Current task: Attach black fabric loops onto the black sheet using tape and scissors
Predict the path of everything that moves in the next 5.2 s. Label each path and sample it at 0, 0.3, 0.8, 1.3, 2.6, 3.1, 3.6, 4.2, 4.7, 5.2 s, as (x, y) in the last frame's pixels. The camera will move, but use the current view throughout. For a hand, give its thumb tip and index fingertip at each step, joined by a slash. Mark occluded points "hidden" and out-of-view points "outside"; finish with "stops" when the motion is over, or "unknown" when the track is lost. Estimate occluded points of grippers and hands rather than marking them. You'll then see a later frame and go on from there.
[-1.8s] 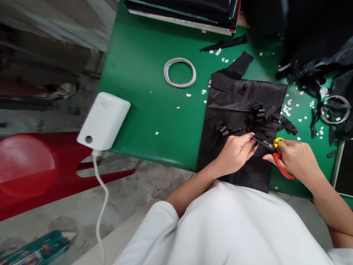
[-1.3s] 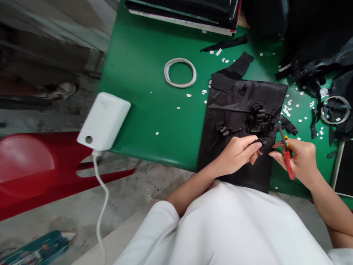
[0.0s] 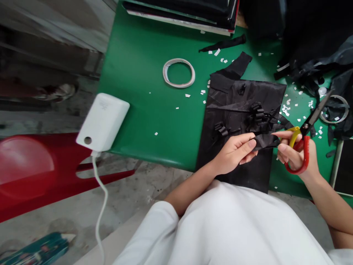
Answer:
red and yellow scissors: (303, 132) (298, 144) (297, 145) (296, 148) (285, 159) (274, 161) (278, 160) (284, 157) (297, 143) (291, 137)
black fabric strip: (266, 141) (266, 141) (271, 142) (271, 142) (248, 125) (248, 129) (258, 136) (265, 136) (245, 130) (238, 119)
left hand: (261, 142)/(251, 155) (261, 140)/(257, 152) (266, 150)/(265, 163) (267, 150)/(267, 164) (250, 130)/(249, 142) (248, 131)/(250, 142) (252, 135)/(251, 148) (252, 135)/(252, 147) (249, 132)/(249, 139) (238, 123)/(248, 122)
right hand: (274, 146)/(273, 138) (268, 150)/(277, 154) (266, 146)/(278, 155) (265, 147)/(275, 152) (293, 177)/(271, 189) (280, 181)/(265, 189) (282, 181)/(266, 186) (303, 162)/(286, 180) (314, 145)/(290, 172) unknown

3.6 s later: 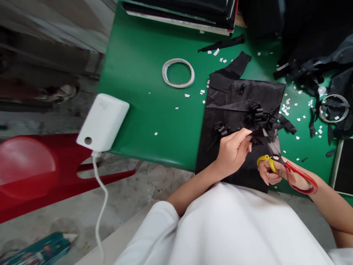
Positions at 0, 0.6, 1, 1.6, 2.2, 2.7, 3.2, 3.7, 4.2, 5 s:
red and yellow scissors: (278, 160) (283, 157) (296, 142) (291, 136) (286, 132) (287, 132) (290, 130) (298, 136) (313, 130) (324, 133)
black fabric strip: (258, 135) (264, 135) (244, 130) (237, 118) (234, 116) stops
black fabric strip: hidden hidden hidden hidden (264, 127) (264, 128) (269, 133) (273, 137) (274, 137) (277, 138)
left hand: (251, 135)/(251, 148) (251, 135)/(251, 147) (248, 131)/(249, 139) (238, 123)/(247, 121) (231, 123)/(243, 131) (257, 143)/(262, 136) (261, 146)/(267, 141) (264, 149)/(266, 149) (267, 152)/(264, 144) (258, 152)/(260, 156)
right hand: (281, 181)/(265, 186) (302, 161)/(285, 180) (313, 144)/(290, 172) unknown

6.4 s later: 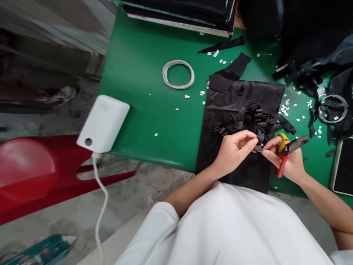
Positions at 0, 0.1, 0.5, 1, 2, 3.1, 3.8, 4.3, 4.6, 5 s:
red and yellow scissors: (287, 149) (289, 148) (284, 149) (273, 151) (282, 151) (300, 133) (277, 140) (278, 140) (284, 136) (294, 135)
black fabric strip: (260, 143) (257, 138) (246, 124) (255, 130) (258, 135) (238, 118) (238, 121) hidden hidden hidden
black fabric strip: hidden hidden hidden hidden hidden (251, 142) (251, 142) (258, 139) (265, 143) (267, 141)
left hand: (261, 142)/(257, 144) (258, 137)/(254, 140) (246, 130)/(246, 133) (251, 139)/(252, 143) (255, 135)/(245, 146) (236, 123)/(233, 125) (240, 128)/(239, 123) (253, 140)/(256, 136) (263, 150)/(259, 146) (259, 146)/(257, 147)
right hand: (260, 153)/(265, 154) (264, 154)/(271, 157) (292, 164)/(279, 167) (286, 155)/(277, 173) (304, 157)/(286, 177) (273, 139)/(276, 140) (258, 145)/(270, 146) (261, 145)/(276, 151) (263, 151)/(274, 151) (269, 145)/(278, 144)

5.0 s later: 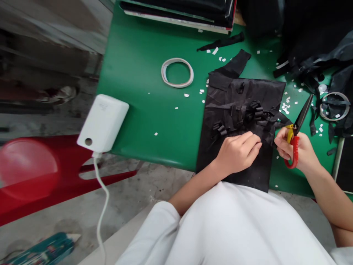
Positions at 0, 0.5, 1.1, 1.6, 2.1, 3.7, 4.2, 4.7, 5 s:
red and yellow scissors: (295, 133) (293, 139) (320, 123) (328, 121) (330, 124) (291, 146) (277, 153) (287, 150) (286, 149)
black fabric strip: (268, 139) (266, 145) (274, 133) (279, 134) (279, 130) (246, 125) (252, 122) (266, 133) (262, 131)
left hand: (260, 144)/(257, 146) (257, 145)/(265, 144) (255, 136)/(255, 149) (258, 140)/(264, 132) (254, 145)/(267, 148) (247, 129)/(249, 135) (246, 133)/(249, 139) (258, 140)/(254, 151) (249, 133)/(242, 149)
right hand: (270, 143)/(279, 143) (269, 149)/(274, 153) (299, 122)/(295, 133) (309, 115)/(304, 133) (308, 119)/(302, 130) (317, 191)/(277, 162) (315, 172)/(279, 175) (323, 168)/(284, 175) (325, 165)/(286, 175)

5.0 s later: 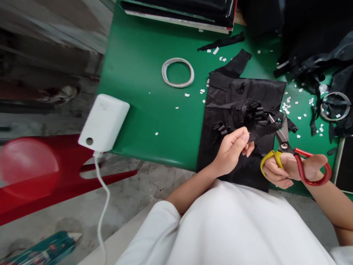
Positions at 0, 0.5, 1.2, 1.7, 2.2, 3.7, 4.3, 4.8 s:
red and yellow scissors: (287, 149) (295, 141) (273, 145) (283, 144) (296, 139) (330, 129) (333, 127) (334, 127)
black fabric strip: (263, 131) (251, 133) (235, 120) hidden hidden hidden hidden hidden
black fabric strip: (260, 153) (260, 153) (260, 148) (261, 144) (267, 144) (279, 139) stops
left hand: (249, 133)/(243, 149) (247, 130)/(241, 146) (243, 121)/(243, 118) (255, 138)/(261, 130) (265, 147)/(266, 145) (261, 152)/(267, 154) (262, 148)/(259, 150) (259, 144)/(264, 148)
right hand: (326, 165)/(287, 175) (306, 142)/(300, 170) (257, 153)/(272, 155) (261, 153)/(269, 153) (269, 146)/(274, 150) (301, 120)/(299, 130) (305, 117)/(305, 127) (307, 116)/(310, 127)

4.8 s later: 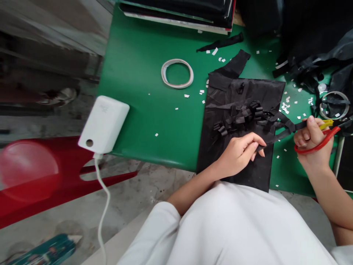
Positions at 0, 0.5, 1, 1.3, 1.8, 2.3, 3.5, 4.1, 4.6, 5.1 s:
red and yellow scissors: (333, 126) (330, 126) (299, 144) (285, 152) (277, 157) (287, 148) (286, 147) (305, 136) (299, 123) (310, 122)
black fabric strip: (280, 136) (279, 136) (267, 138) (265, 137) (258, 134) (246, 121) (263, 130) (246, 124) (238, 119) (238, 117)
left hand: (258, 144)/(264, 148) (256, 154)/(271, 157) (265, 143)/(270, 141) (271, 147)/(267, 155) (263, 138)/(262, 144) (245, 128)/(249, 135) (260, 136)/(256, 148) (249, 128)/(252, 135) (245, 123)/(233, 106) (240, 135)/(249, 134)
right hand: (306, 116)/(309, 126) (300, 118)/(303, 126) (268, 144)/(271, 143) (265, 147)/(262, 148) (260, 152)/(262, 151) (297, 172)/(281, 164) (303, 155)/(288, 173) (292, 143)/(287, 158) (281, 126)/(283, 120) (287, 122)/(291, 124)

